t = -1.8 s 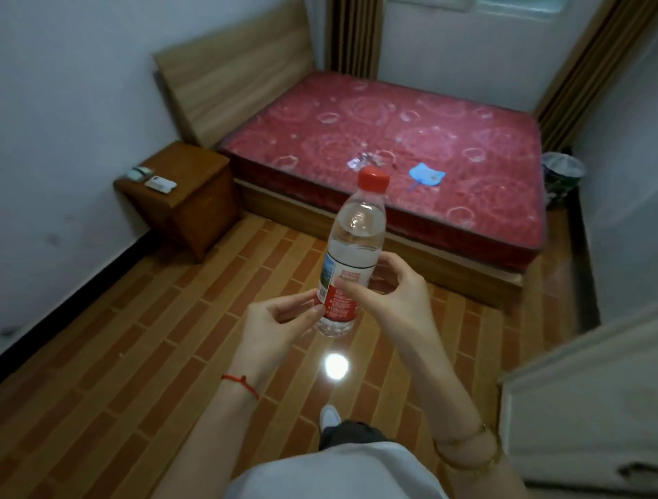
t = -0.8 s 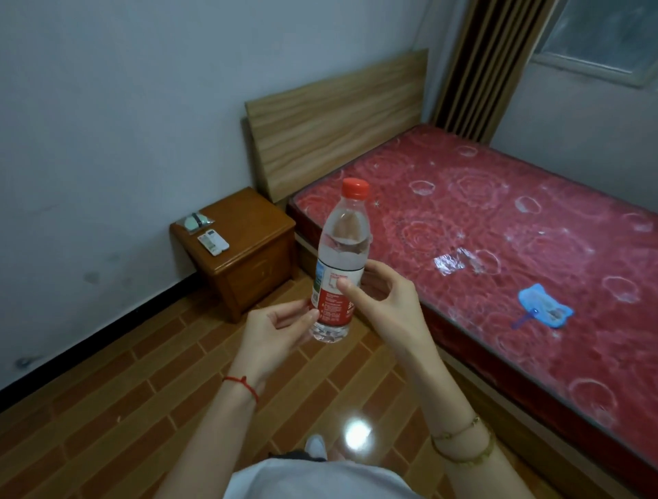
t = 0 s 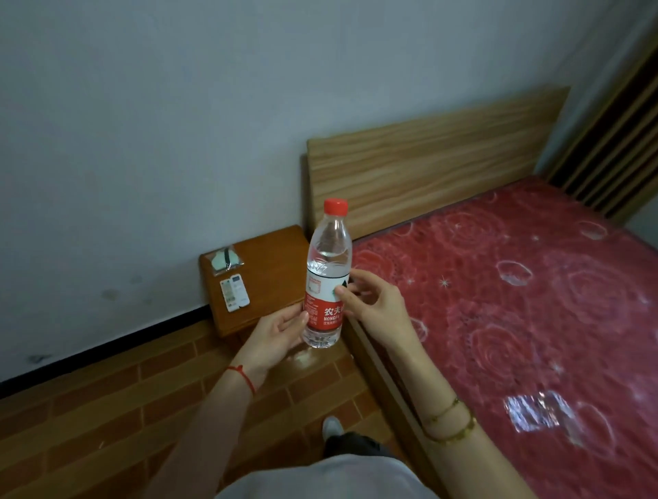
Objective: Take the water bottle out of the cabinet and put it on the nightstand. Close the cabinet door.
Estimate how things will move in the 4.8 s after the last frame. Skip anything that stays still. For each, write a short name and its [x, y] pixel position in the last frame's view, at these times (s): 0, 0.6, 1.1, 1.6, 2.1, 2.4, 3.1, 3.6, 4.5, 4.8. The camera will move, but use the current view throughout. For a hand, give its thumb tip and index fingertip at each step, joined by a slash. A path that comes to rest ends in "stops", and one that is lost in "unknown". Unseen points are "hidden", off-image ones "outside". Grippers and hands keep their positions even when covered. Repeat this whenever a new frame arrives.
clear water bottle with red cap: [328, 275] [293, 209] [260, 200] [260, 233] [262, 248] [264, 255] stops
left hand: [311, 315]/[312, 299] [297, 234]/[289, 222] [262, 216]/[257, 207] [259, 252]/[257, 240] [263, 264]/[259, 254] [264, 269]/[262, 261] [254, 260]/[247, 250] [226, 201]/[219, 186] [147, 247]/[123, 234] [68, 336]/[26, 335]
right hand: [336, 289]/[341, 270] [301, 214]/[303, 204] [267, 201]/[268, 194] [267, 235]/[267, 226] [269, 249]/[269, 240] [271, 255]/[271, 246] [276, 252]/[278, 240] [264, 189]/[263, 173] [191, 202]/[178, 184] [121, 262]/[100, 250]

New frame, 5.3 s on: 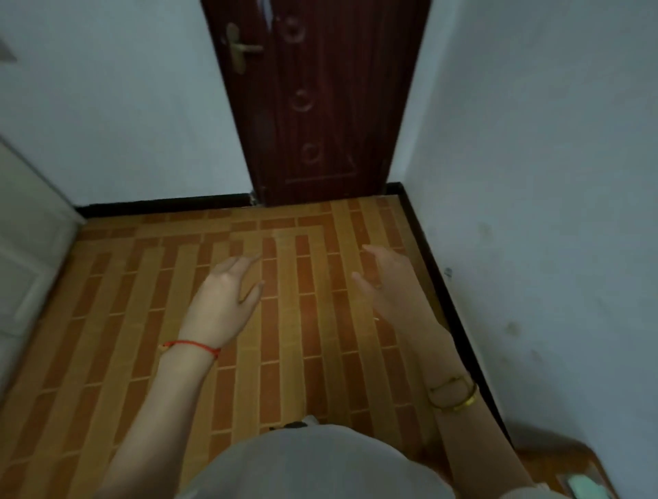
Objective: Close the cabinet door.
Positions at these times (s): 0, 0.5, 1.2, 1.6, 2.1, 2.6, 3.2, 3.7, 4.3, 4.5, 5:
left hand: [261, 285]/[258, 255] [169, 243]/[159, 223] [91, 133]/[71, 123] [41, 115]/[22, 106] outside outside outside outside outside outside outside
right hand: [354, 273]/[364, 242] [241, 214]/[245, 192] [143, 105]/[137, 93] [91, 97]/[86, 88] [10, 52]/[6, 43] outside outside outside outside outside outside

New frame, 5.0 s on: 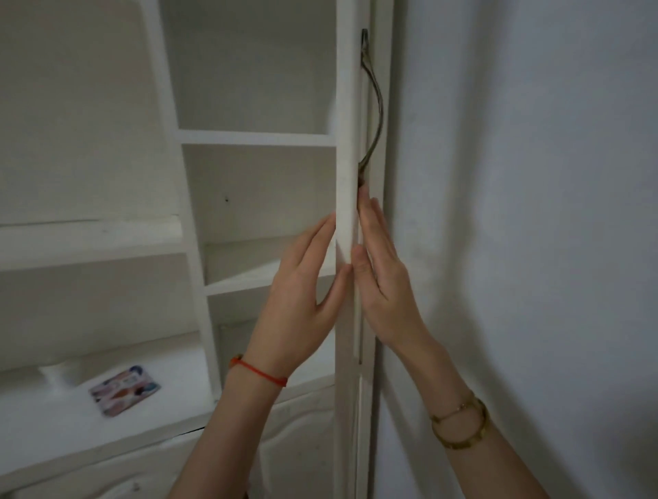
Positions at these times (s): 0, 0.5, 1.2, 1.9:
white glass-panel cabinet door: [352, 206] [308, 200] [313, 194] [323, 196]
left hand: [349, 261]/[339, 213] [245, 268]/[220, 219] [199, 254]/[178, 210] [199, 249]/[178, 207]
right hand: [355, 244]/[365, 198] [248, 243]/[252, 191] [201, 222]/[204, 187] [200, 219]/[204, 185]

